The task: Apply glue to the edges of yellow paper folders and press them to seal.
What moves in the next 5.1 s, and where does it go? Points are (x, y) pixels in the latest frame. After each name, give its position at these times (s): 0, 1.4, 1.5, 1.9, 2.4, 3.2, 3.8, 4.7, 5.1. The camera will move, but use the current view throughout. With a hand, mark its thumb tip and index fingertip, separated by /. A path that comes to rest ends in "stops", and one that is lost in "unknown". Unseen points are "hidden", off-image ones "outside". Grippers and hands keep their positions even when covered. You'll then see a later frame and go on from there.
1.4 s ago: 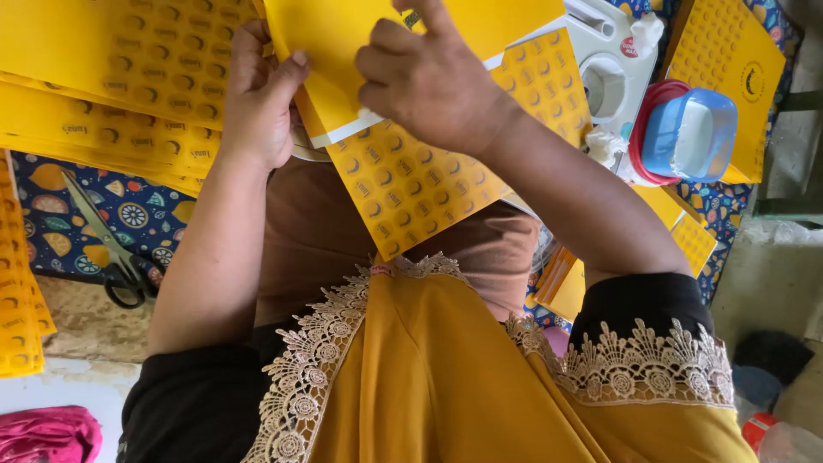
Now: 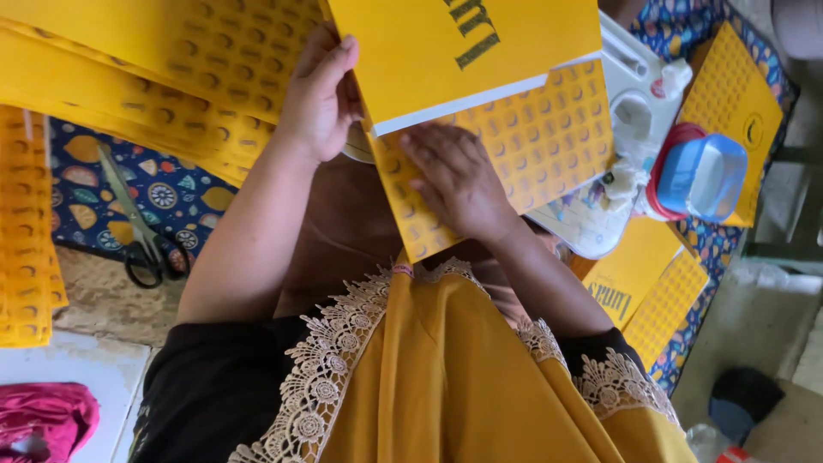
yellow paper folder: (478, 93) (494, 118) (493, 120) (483, 119) (482, 104) (482, 77) stops
left hand: (355, 45)/(360, 40) (385, 117)/(373, 61) (383, 115)/(374, 67) (363, 117)/(370, 96) (353, 86)/(316, 29) (385, 126)/(383, 43) (406, 127)/(381, 51) (396, 135)/(381, 59) (398, 130)/(381, 58)
right hand: (409, 179)/(405, 140) (413, 187)/(411, 183) (409, 189)/(410, 184) (408, 188)/(407, 183) (400, 158)/(404, 148) (430, 116)/(438, 88) (475, 107)/(486, 87) stops

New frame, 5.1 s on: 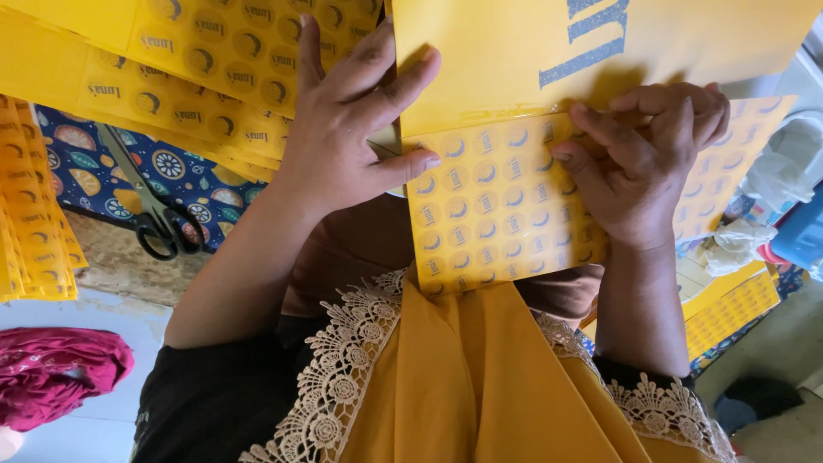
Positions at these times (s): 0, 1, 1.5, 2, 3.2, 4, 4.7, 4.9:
left hand: (439, 153)/(428, 59) (437, 150)/(423, 60) (434, 148)/(422, 60) (433, 147)/(420, 63) (434, 148)/(421, 62) (432, 151)/(416, 61) stops
right hand: (552, 139)/(573, 109) (554, 138)/(575, 110) (552, 140)/(574, 113) (568, 131)/(585, 114) (605, 118)/(613, 107) (611, 112)/(625, 95) (611, 105)/(626, 96) (616, 105)/(622, 101)

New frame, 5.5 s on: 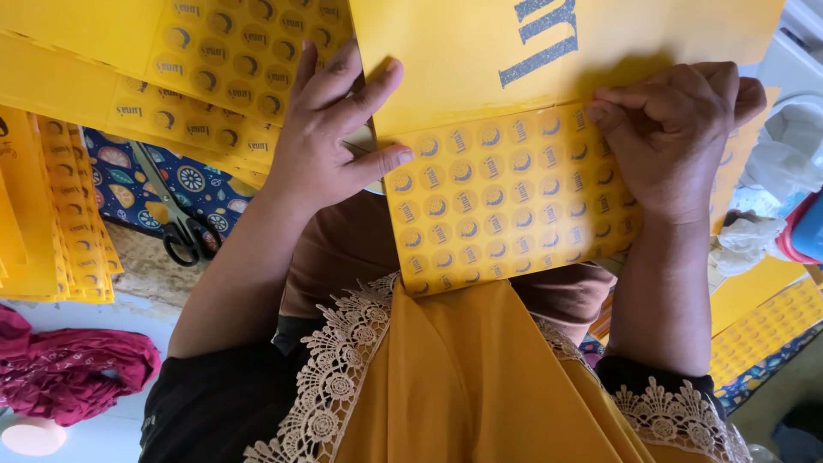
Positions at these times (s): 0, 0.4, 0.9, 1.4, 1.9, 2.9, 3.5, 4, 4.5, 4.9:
left hand: (410, 151)/(388, 72) (427, 143)/(454, 93) (424, 131)/(485, 121) (423, 171)/(525, 103) (449, 167)/(520, 126) (452, 168)/(555, 119) (460, 155)/(558, 119) (468, 155)/(557, 124) (473, 155)/(566, 130) (474, 162)/(567, 130)
right hand: (594, 100)/(601, 93) (593, 100)/(602, 93) (591, 103)/(597, 97) (589, 101)/(597, 98) (592, 102)/(603, 104) (619, 110)/(652, 90) (642, 106)/(657, 90) (637, 101)/(655, 88) (647, 101)/(657, 73) (649, 97)/(658, 73)

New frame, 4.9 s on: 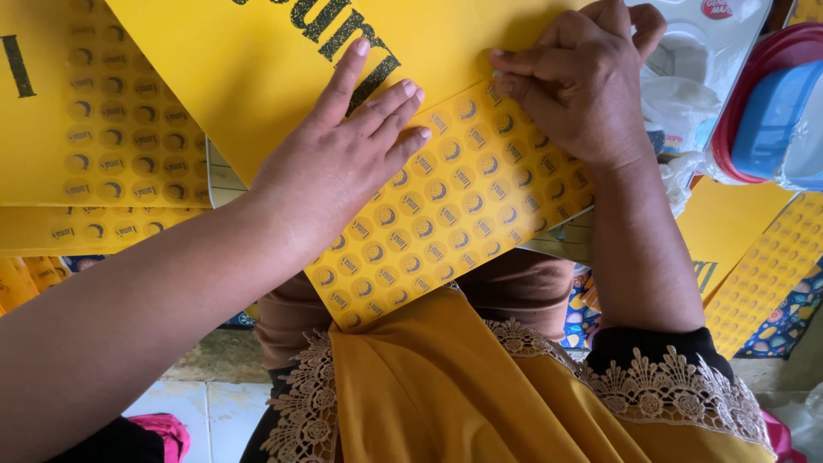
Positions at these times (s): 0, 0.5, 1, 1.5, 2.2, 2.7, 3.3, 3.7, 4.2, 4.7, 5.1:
left hand: (353, 184)/(428, 129) (351, 188)/(427, 128) (354, 187)/(427, 125) (355, 188)/(431, 121) (354, 189)/(431, 123) (347, 186)/(432, 121) (345, 198)/(429, 126) (358, 184)/(431, 125) (439, 151)/(462, 30) (432, 153)/(461, 33) (347, 95)/(337, 27)
right hand: (495, 73)/(494, 49) (494, 72)/(495, 50) (493, 71)/(495, 49) (492, 71)/(496, 48) (490, 67)/(501, 53) (493, 64)/(502, 52) (428, 215)/(443, 137) (431, 208)/(450, 114) (436, 194)/(446, 113) (436, 185)/(445, 114) (432, 179)/(444, 117)

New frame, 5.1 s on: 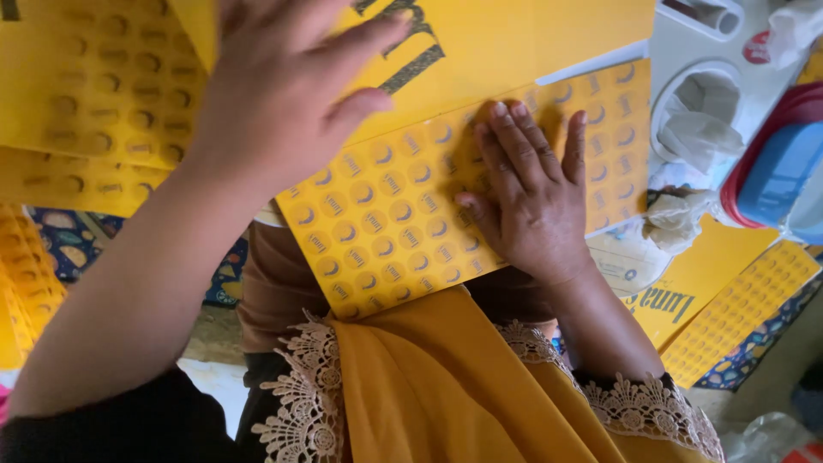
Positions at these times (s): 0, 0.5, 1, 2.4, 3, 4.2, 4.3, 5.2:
yellow paper folder: (453, 103) (433, 107) (431, 109) (426, 113) (420, 125) (412, 114) (411, 103) (411, 124)
crumpled white tissue wad: (678, 219) (678, 219) (678, 219) (678, 219) (678, 219) (678, 219) (678, 219) (341, 168)
left hand: (385, 91)/(392, 19) (311, 193)/(297, 111) (308, 201)/(295, 109) (310, 196)/(289, 111) (309, 192)/(291, 112) (313, 185)/(296, 118) (308, 185)/(295, 113) (315, 191)/(297, 111)
right hand: (456, 189)/(479, 129) (458, 187)/(476, 129) (459, 187)/(477, 128) (421, 183)/(426, 141) (353, 199)/(366, 146) (708, 201)/(720, 196) (695, 166)/(727, 150) (341, 172)/(335, 161)

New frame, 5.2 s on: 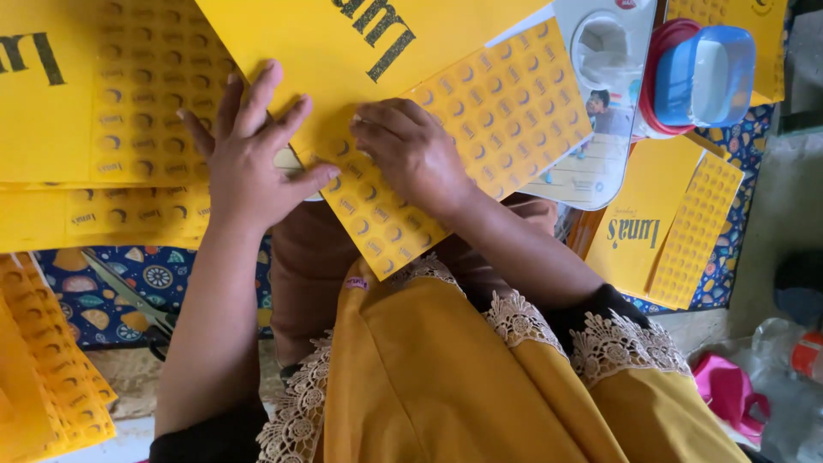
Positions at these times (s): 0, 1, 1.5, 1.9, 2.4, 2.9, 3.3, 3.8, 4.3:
yellow paper folder: (405, 87) (410, 78) (402, 75) (395, 74) (402, 77) stops
crumpled white tissue wad: (360, 131) (503, 37) (402, 88) (287, 155) (295, 143) (416, 74) (461, 53) (288, 155) (398, 86)
left hand: (337, 168)/(313, 101) (337, 156)/(309, 102) (342, 158)/(308, 102) (353, 183)/(285, 83) (334, 179)/(282, 85) (336, 164)/(285, 90) (338, 166)/(282, 89) (343, 185)/(285, 88) (336, 166)/(278, 83)
right hand: (359, 137)/(355, 127) (510, 56)/(507, 21) (410, 96)/(402, 98) (308, 170)/(299, 154) (312, 156)/(305, 150) (428, 78)/(420, 92) (472, 56)/(460, 58) (305, 170)/(301, 159) (410, 95)/(401, 92)

